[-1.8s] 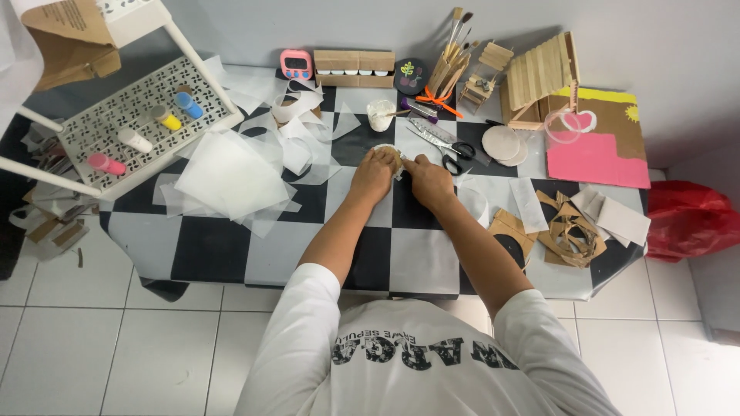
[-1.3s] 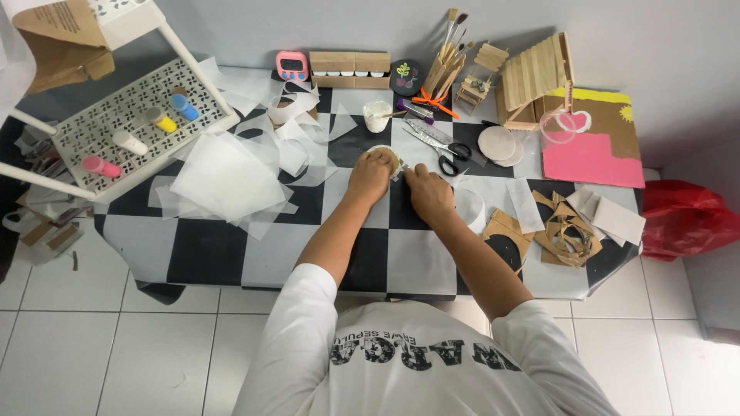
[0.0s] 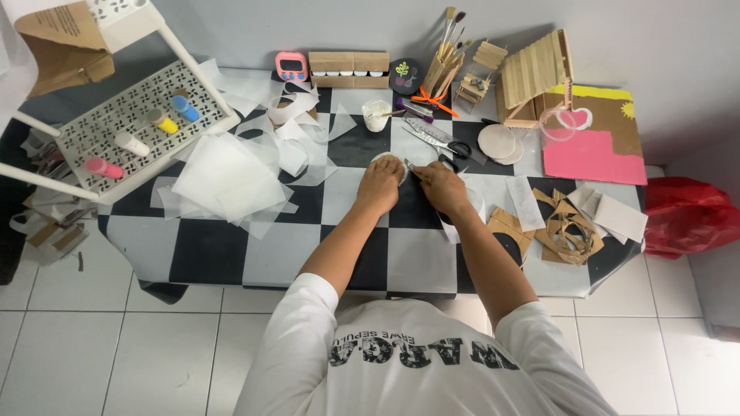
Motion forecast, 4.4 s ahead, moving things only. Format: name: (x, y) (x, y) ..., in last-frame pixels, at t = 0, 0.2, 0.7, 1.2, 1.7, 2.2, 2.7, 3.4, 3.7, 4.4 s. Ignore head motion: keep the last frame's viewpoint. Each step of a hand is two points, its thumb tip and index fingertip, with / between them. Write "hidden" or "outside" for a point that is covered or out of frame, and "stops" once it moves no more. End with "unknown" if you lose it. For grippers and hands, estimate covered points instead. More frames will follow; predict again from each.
wooden glue applicator stick: (392, 113) (392, 113) (392, 113) (392, 113) (392, 113) (392, 113) (390, 118) (420, 129) (423, 147) (421, 154)
left hand: (394, 180)/(405, 169) (392, 181)/(404, 169) (382, 175)/(396, 169) (389, 177)/(396, 166) (387, 176)/(397, 164) (389, 172)/(396, 165) (374, 146)/(356, 122) (376, 153)/(361, 129) (393, 167)/(396, 165) (396, 175)/(399, 169)
right hand: (425, 184)/(414, 171) (424, 179)/(412, 171) (420, 180)/(409, 173) (421, 179)/(409, 171) (434, 170)/(422, 164) (421, 153)/(424, 122) (395, 127)/(392, 122) (442, 131)/(440, 128) (443, 148)/(441, 141) (434, 155)/(433, 151)

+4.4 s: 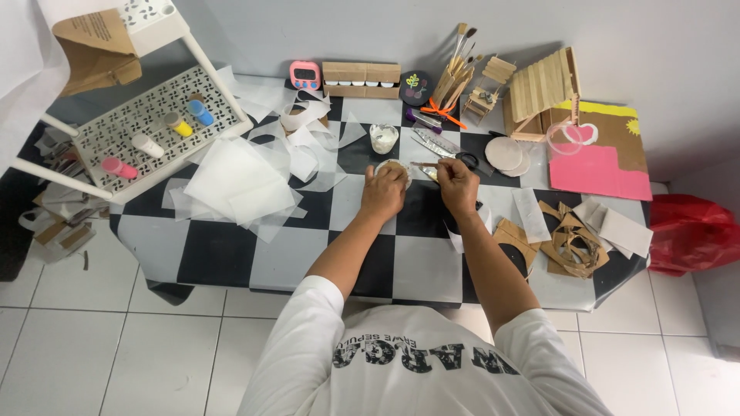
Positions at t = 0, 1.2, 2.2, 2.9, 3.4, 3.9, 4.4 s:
right hand: (440, 166)/(439, 162) (442, 167)/(441, 162) (440, 170)/(440, 165) (435, 174)/(433, 168) (427, 183)/(425, 177) (435, 180)/(432, 174) (423, 179)/(424, 180)

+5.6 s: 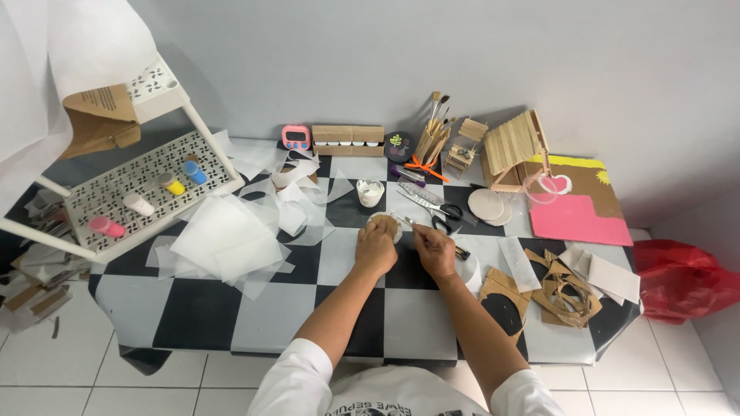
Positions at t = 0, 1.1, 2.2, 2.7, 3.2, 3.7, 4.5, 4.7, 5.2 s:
yellow utility knife: (416, 226) (416, 226) (416, 226) (432, 223) (435, 227) (424, 234) (417, 233) stops
wooden glue applicator stick: (406, 226) (394, 186) (378, 191) stops
right hand: (417, 232)/(413, 225) (407, 191)/(404, 184) (436, 244)/(437, 234) (437, 234)/(437, 230) (442, 237)/(444, 237) (426, 240)/(423, 232) (426, 246)/(413, 236) (430, 246)/(414, 233) (422, 244)/(413, 237)

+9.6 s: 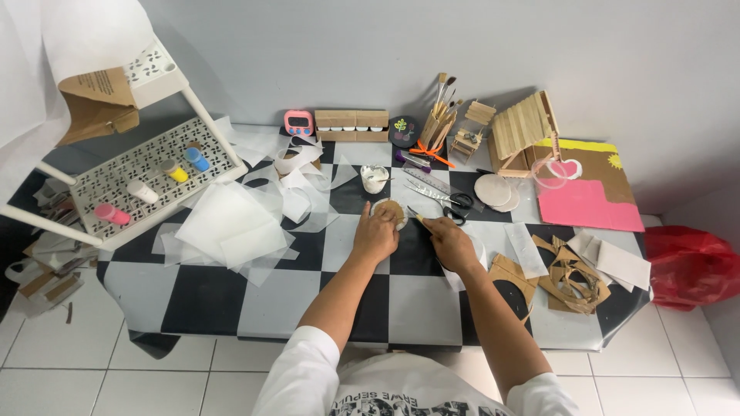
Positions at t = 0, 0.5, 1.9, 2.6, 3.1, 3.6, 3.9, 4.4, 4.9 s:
yellow utility knife: (425, 224) (418, 224) (419, 213) (417, 216) (413, 218) stops
left hand: (394, 230)/(396, 219) (394, 230)/(396, 219) (410, 228)/(403, 215) (397, 234)/(399, 222) (405, 230)/(401, 222) (406, 230)/(405, 196) (405, 231)/(404, 195) (415, 226)/(394, 189) (395, 222)/(394, 191)
right hand: (434, 238)/(422, 222) (429, 236)/(414, 227) (430, 224)/(418, 215) (428, 228)/(414, 217) stops

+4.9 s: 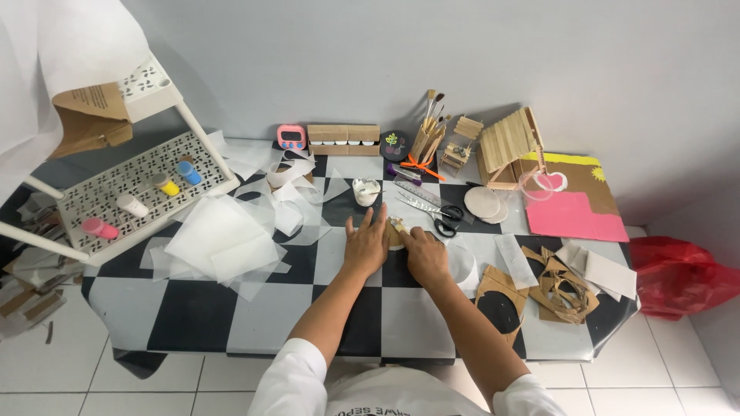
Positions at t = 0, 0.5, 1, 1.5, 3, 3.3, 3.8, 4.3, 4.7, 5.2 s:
yellow utility knife: (400, 229) (401, 229) (402, 226) (404, 225) (401, 222) (405, 222) (450, 213) stops
wooden glue applicator stick: (373, 193) (373, 193) (373, 193) (373, 193) (373, 193) (373, 193) (373, 193) (383, 190) (425, 200) (421, 221)
left hand: (386, 235)/(384, 205) (386, 237)/(388, 208) (388, 234)/(390, 220) (392, 235)/(391, 217) (385, 236)/(378, 209) (383, 238)/(374, 210) (374, 217)/(342, 192) (373, 209)/(358, 194) (382, 229)/(378, 215) (414, 256)/(402, 233)
right hand: (417, 246)/(403, 238) (416, 247)/(403, 238) (413, 245)/(401, 235) (412, 246)/(401, 235) (410, 245)/(397, 235) (407, 243)/(399, 231) (395, 217)/(396, 194) (386, 193)/(384, 189) (439, 201)/(441, 196) (432, 228)/(435, 228)

